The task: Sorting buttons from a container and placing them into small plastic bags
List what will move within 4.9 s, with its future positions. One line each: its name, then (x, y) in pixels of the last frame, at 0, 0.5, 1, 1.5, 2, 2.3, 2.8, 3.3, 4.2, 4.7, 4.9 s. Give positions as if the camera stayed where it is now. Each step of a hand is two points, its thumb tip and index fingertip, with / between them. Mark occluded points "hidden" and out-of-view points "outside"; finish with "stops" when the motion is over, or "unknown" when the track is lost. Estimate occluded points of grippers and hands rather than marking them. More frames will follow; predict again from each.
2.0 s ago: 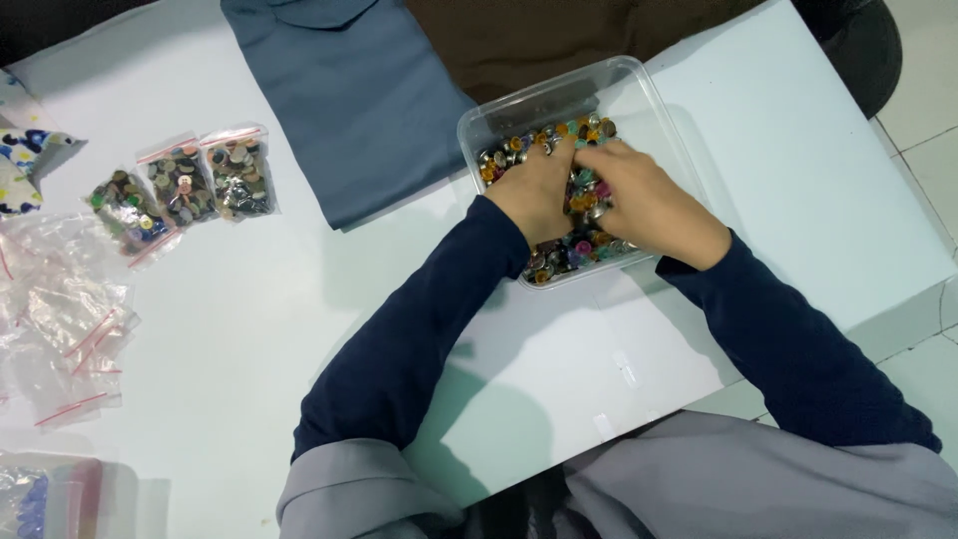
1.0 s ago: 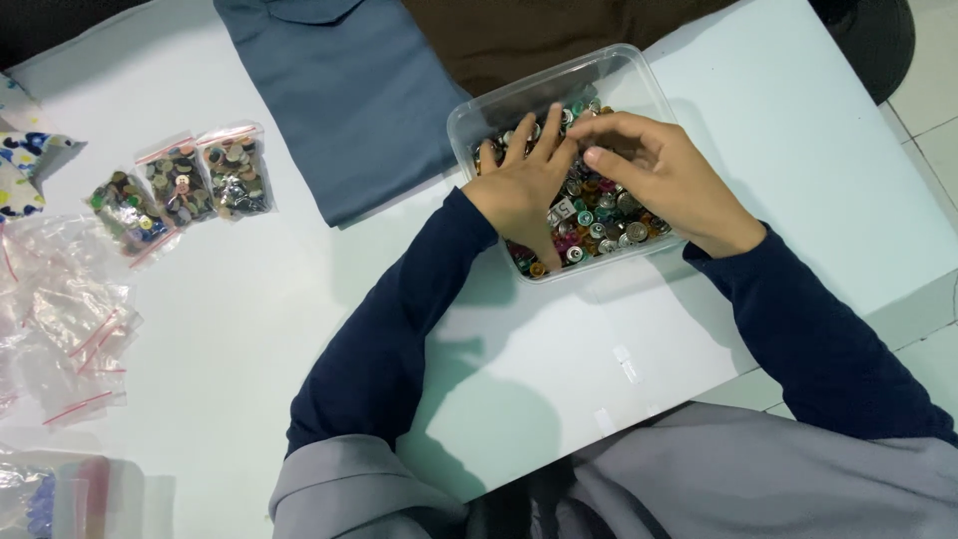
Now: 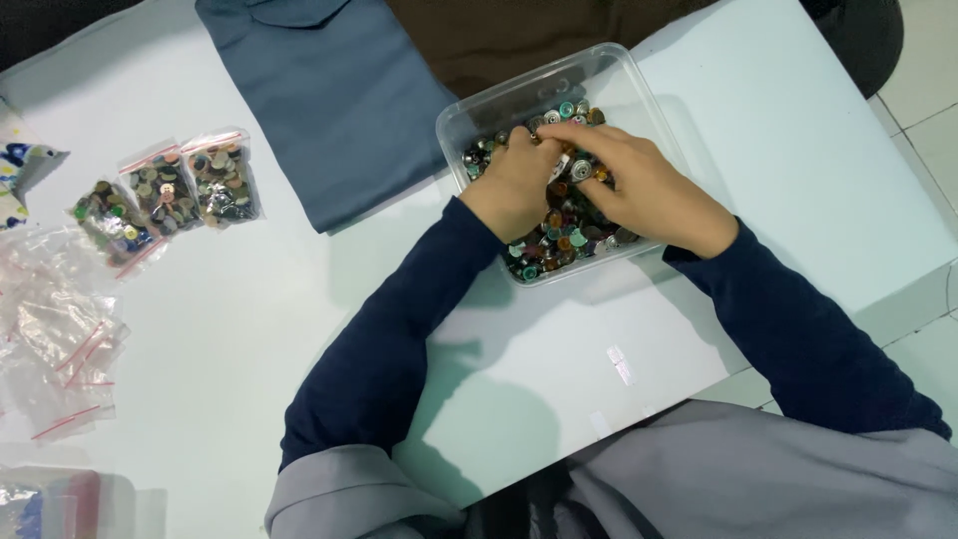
teal button: hidden hidden hidden hidden hidden hidden (596, 148) (586, 144) (387, 270) (392, 261) (391, 260)
left hand: (536, 195)/(538, 147) (538, 255)/(558, 146) (545, 157)/(568, 146) (553, 164)/(561, 138) (551, 207)/(542, 195) (563, 202)/(559, 169) (543, 191)/(548, 185) (490, 168)/(494, 158) (360, 289)/(352, 276) stops
right hand: (588, 191)/(544, 135) (578, 152)/(557, 135) (575, 174)/(567, 128) (609, 139)/(579, 104) (582, 195)/(573, 171) (580, 173)/(572, 159) (593, 157)/(574, 142) (584, 149)/(560, 140) (380, 279)/(382, 266) (387, 272)/(389, 257) (388, 273)/(386, 257)

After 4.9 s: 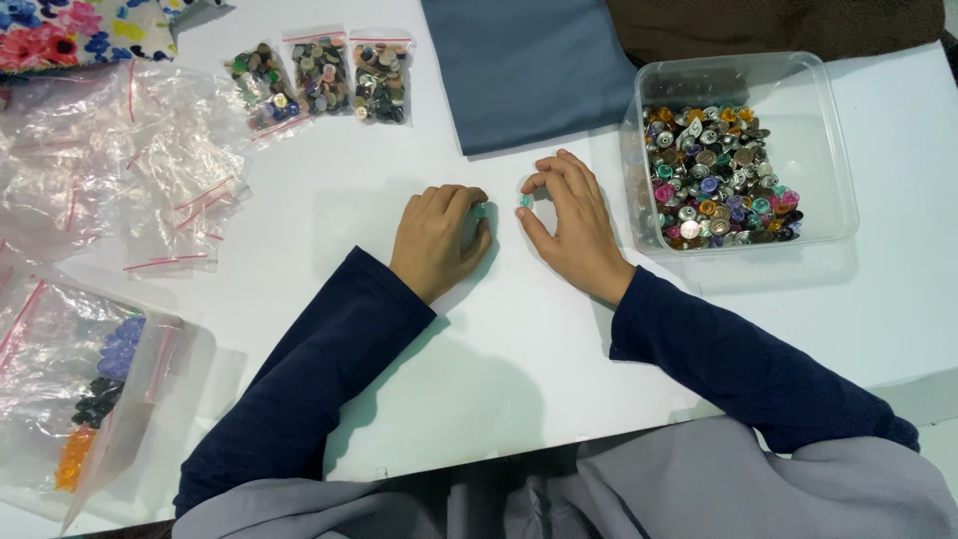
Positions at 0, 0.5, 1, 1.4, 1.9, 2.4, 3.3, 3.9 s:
left hand: (482, 226)/(482, 200) (495, 223)/(485, 185) (579, 191)/(578, 156) (653, 188)/(675, 167) (647, 180)/(648, 173) (706, 138)/(716, 123) (718, 135)/(727, 117) (731, 132)/(722, 148)
right hand: (522, 211)/(527, 195) (521, 212)/(528, 185) (594, 218)/(585, 196) (708, 216)/(727, 125) (714, 215)/(693, 160) (771, 159)/(755, 123) (761, 150)/(748, 118) (776, 126)/(745, 152)

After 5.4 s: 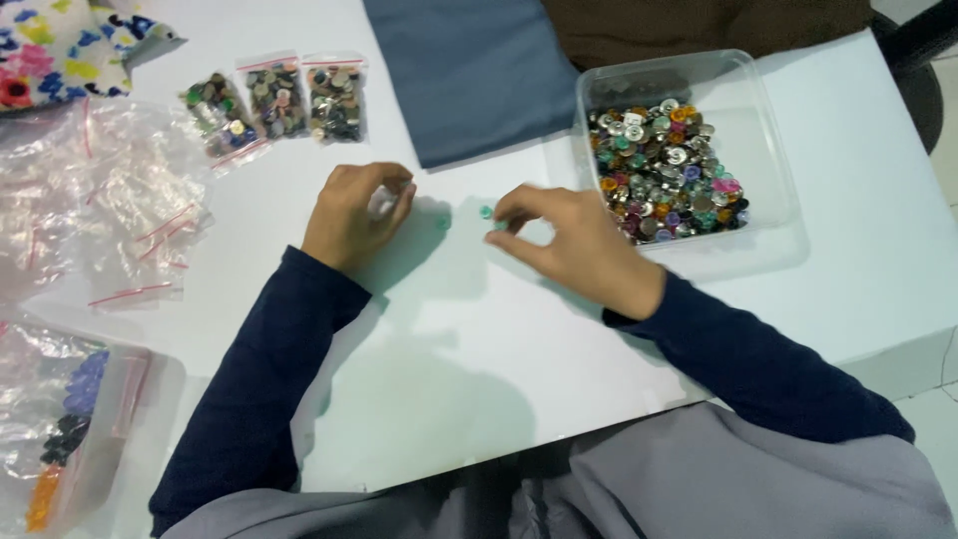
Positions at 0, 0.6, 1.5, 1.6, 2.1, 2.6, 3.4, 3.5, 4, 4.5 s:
left hand: (408, 187)/(407, 174) (375, 241)/(375, 228) (372, 248)/(364, 230) (372, 249)/(364, 231) (380, 250)/(373, 214) (559, 193)/(557, 187) (612, 121)/(626, 113) (609, 120)/(621, 118) (611, 138)/(612, 154) (608, 154)/(603, 153)
right hand: (493, 236)/(492, 220) (398, 230)/(408, 213) (405, 233)/(407, 218) (405, 233)/(407, 217) (414, 238)/(410, 207) (645, 121)/(615, 107) (649, 162)/(642, 140) (652, 163)/(644, 142) (630, 194)/(635, 164) (660, 180)/(648, 164)

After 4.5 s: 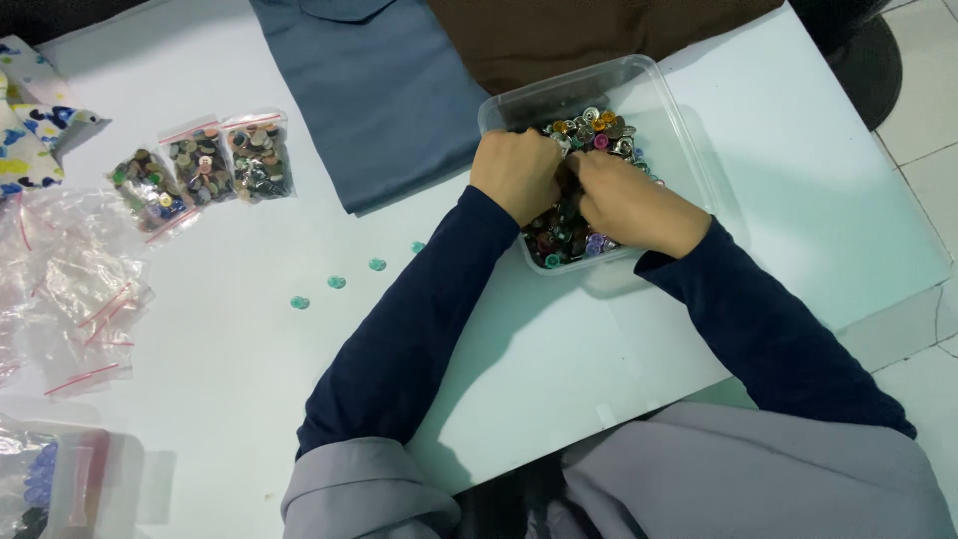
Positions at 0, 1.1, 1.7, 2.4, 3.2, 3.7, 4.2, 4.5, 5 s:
teal button: hidden hidden (562, 139) (380, 282) (393, 268) (396, 271) (393, 275) (391, 277) (387, 281)
teal button: hidden (601, 150) (535, 212) (453, 288) (428, 267) stops
left hand: (538, 177)/(533, 177) (574, 126)/(558, 140) (561, 155)/(576, 139) (392, 290)/(380, 277) (404, 278)/(393, 251) (406, 279)/(400, 256) (403, 282)/(402, 260) (420, 284)/(399, 239) (538, 218)/(547, 238)
right hand: (589, 199)/(577, 182) (604, 151)/(582, 145) (595, 151)/(597, 146) (454, 305)/(442, 285) (421, 274)/(404, 249) (419, 272)/(406, 250) (418, 274)/(407, 250) (437, 272)/(420, 245) (574, 234)/(584, 231)

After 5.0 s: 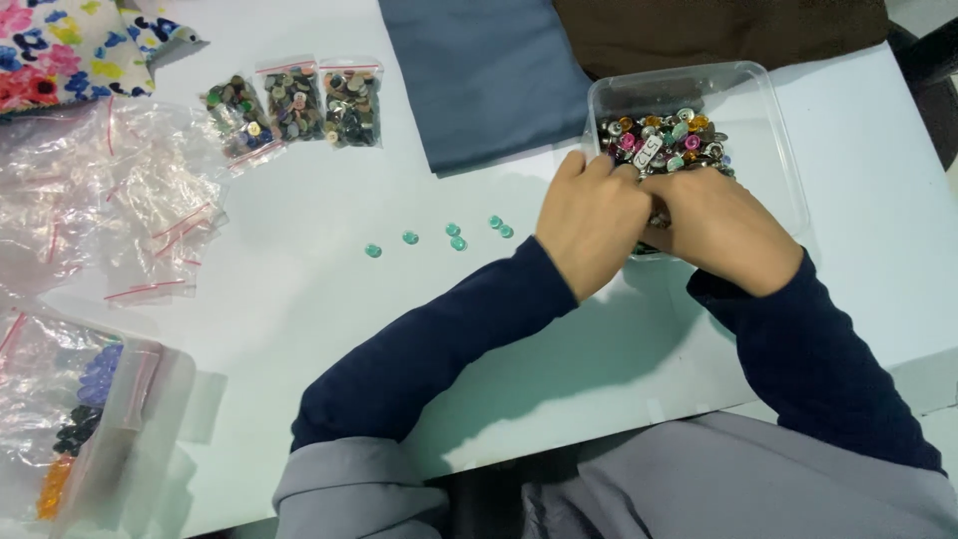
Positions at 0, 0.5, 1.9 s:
left hand: (618, 203)/(623, 224) (642, 197)/(647, 222) (618, 174)/(618, 191)
right hand: (646, 226)/(657, 224) (658, 222)/(672, 223) (644, 173)/(639, 191)

